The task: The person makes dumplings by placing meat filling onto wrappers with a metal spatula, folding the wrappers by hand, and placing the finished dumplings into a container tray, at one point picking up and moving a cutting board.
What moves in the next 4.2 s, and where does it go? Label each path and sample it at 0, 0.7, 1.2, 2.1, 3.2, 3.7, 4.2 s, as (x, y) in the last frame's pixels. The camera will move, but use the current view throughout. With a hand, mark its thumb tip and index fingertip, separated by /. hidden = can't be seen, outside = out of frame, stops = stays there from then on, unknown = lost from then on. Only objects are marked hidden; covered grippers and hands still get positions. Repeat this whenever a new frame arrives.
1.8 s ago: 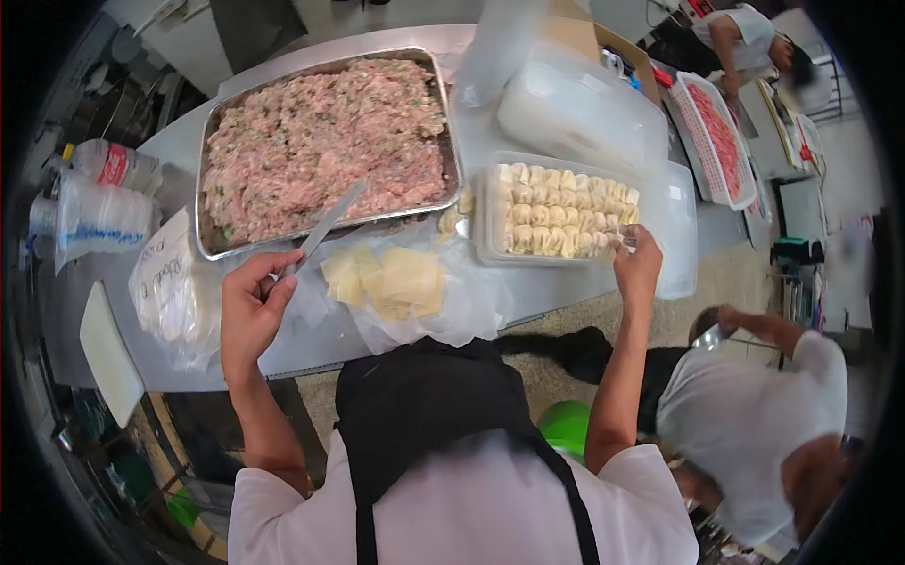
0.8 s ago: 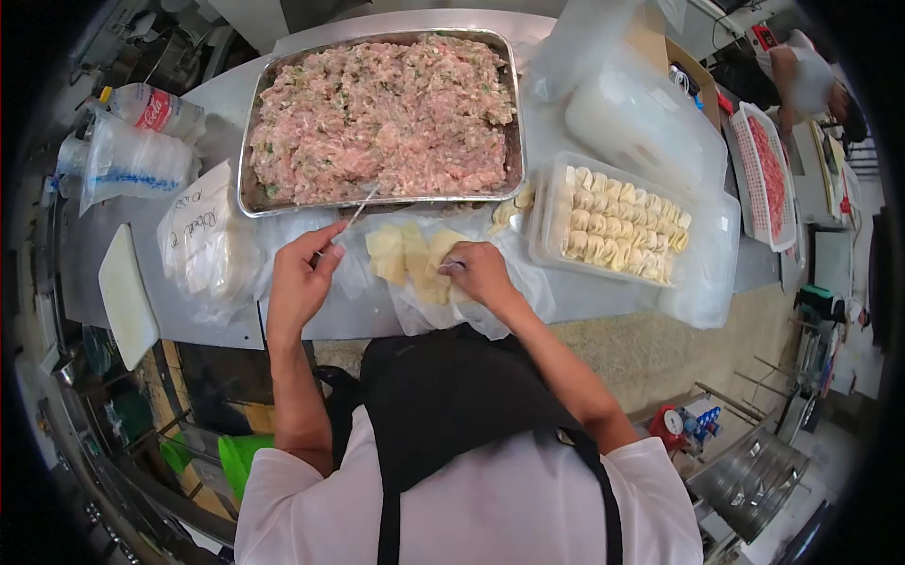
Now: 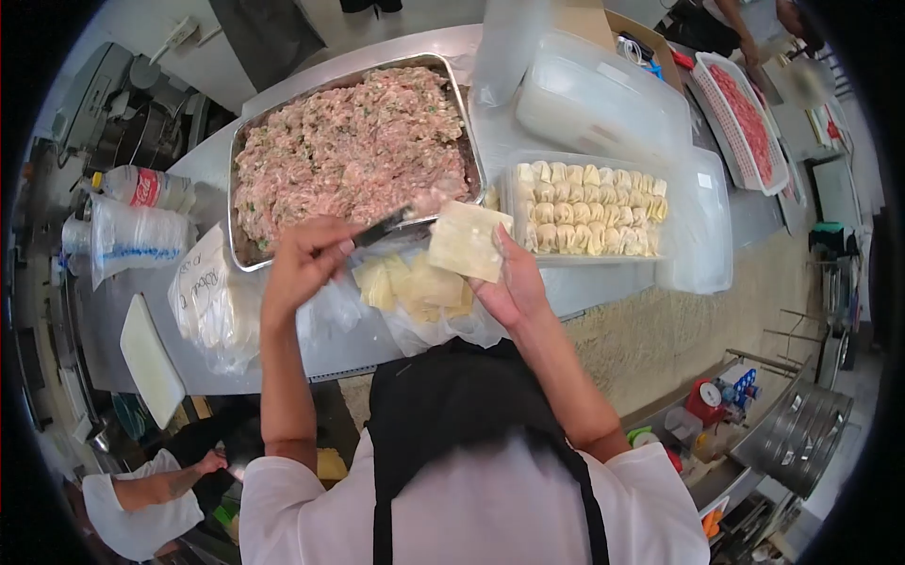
metal spatula: (385, 226) (439, 241) (455, 269) (392, 230) hidden (372, 211) (369, 216)
dumpling wrapper: (470, 240) (500, 214) (485, 243) (664, 224) hidden hidden hidden
dumpling wrapper: hidden hidden hidden hidden (436, 277) (470, 272) (475, 283)
left hand: (355, 255)/(369, 239) (393, 293)/(407, 272) (410, 302)/(425, 286) (355, 284)/(363, 259) (309, 261)/(321, 246) (343, 219)/(354, 208) (343, 224)/(352, 213)
right hand: (502, 223)/(468, 214) (520, 198)/(492, 182) (477, 250)/(481, 215) (651, 228)/(665, 212) (436, 283)/(438, 275) (498, 255)/(481, 247) (502, 257)/(470, 253)

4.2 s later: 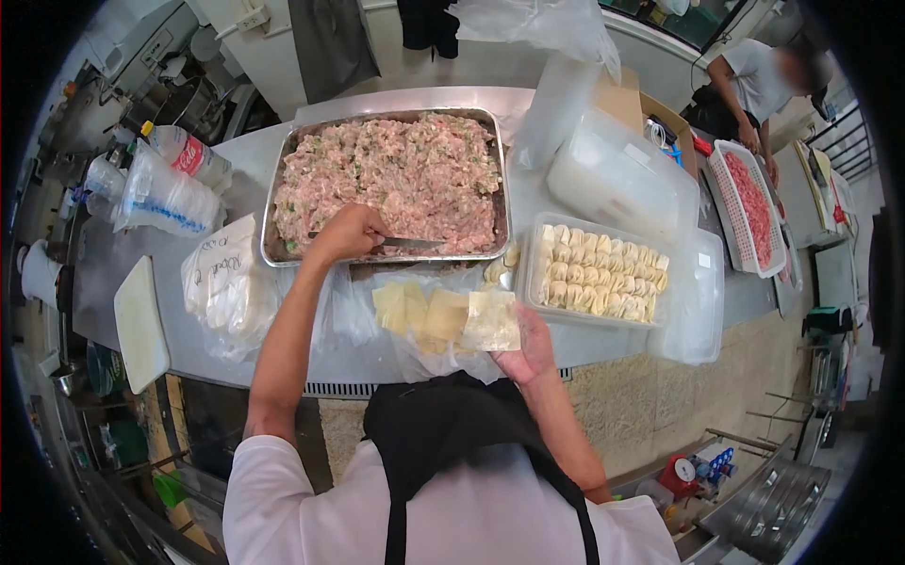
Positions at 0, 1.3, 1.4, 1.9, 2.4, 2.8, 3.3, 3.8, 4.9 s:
metal spatula: (406, 243) (400, 242) (405, 237) (440, 257) (465, 293) (466, 316) (428, 259) (425, 266) (391, 250)
dumpling wrapper: (491, 321) (510, 270) (505, 272) (499, 276) (506, 273) (499, 299) (681, 295) (665, 289) hidden
left hand: (381, 245)/(391, 236) (358, 257)/(372, 249) (367, 245)/(379, 239) (395, 270)/(412, 261) (439, 317)/(452, 302) (422, 336)/(442, 324) (382, 303)/(392, 283) (385, 307)/(393, 287) (357, 263)/(362, 259)
right hand: (519, 301)/(491, 294) (532, 258)/(516, 245) (526, 259)/(510, 248) (521, 265)/(501, 252) (532, 263)/(510, 244) (496, 302)/(499, 275) (700, 284)/(682, 298) (660, 297)/(668, 285) (449, 319)/(449, 316)

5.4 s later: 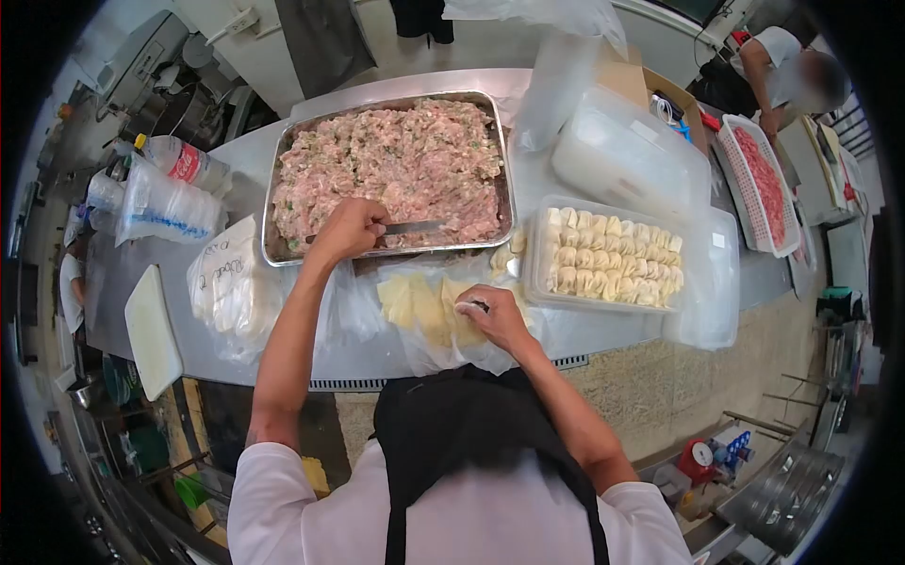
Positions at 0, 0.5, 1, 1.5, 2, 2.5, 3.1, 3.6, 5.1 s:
metal spatula: (406, 227) (407, 240) (442, 262) (423, 236) (444, 259) (467, 283) (483, 300) (441, 260) (393, 255)
dumpling wrapper: (461, 305) (475, 295) (462, 303) (512, 310) (509, 270) (511, 257) (524, 275) (721, 301) hidden
left hand: (382, 231)/(386, 229) (382, 250)/(391, 239) (446, 302)/(434, 282) (398, 237)/(401, 235) (416, 271)/(419, 262) (434, 302)/(439, 296) (434, 322)/(445, 309) (397, 294)/(403, 275) (369, 293)/(371, 269)
right hand: (461, 307)/(461, 303) (509, 285)/(497, 281) (489, 288)/(483, 290) (551, 291)/(518, 278) (542, 256)/(512, 239) (536, 243)/(512, 228) (501, 302)/(515, 264) (726, 284)/(706, 300) (444, 299)/(446, 289)

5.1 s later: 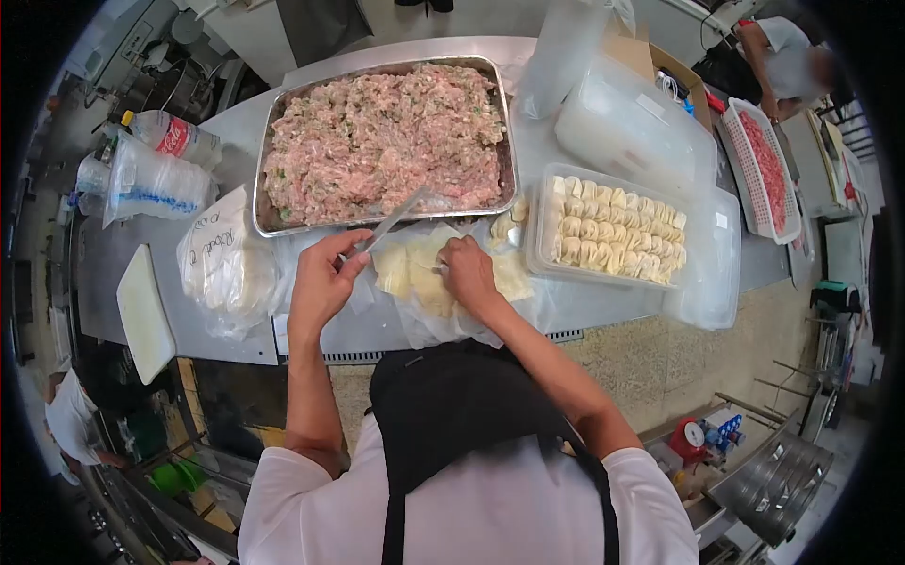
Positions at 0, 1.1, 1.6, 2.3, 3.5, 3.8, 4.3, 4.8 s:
metal spatula: (390, 222) (406, 209) (452, 230) (468, 242) (421, 220) (428, 221) (429, 229) (381, 240)
dumpling wrapper: (437, 268) (508, 293) (481, 224) (499, 219) (712, 263) (689, 265) (625, 216) (479, 156)
left hand: (365, 261)/(367, 236) (380, 212)/(381, 210) (410, 258)/(423, 241) (435, 275)/(449, 260) (374, 272)/(385, 241) (379, 270)/(391, 240) (386, 276)/(400, 244) (358, 289)/(358, 258)
right hand: (443, 268)/(445, 257) (530, 277)/(498, 262) (509, 206)/(478, 193) (524, 202)/(498, 190) (712, 247)/(699, 261) (686, 270)/(695, 260) (639, 216)/(626, 193) (481, 160)/(474, 151)

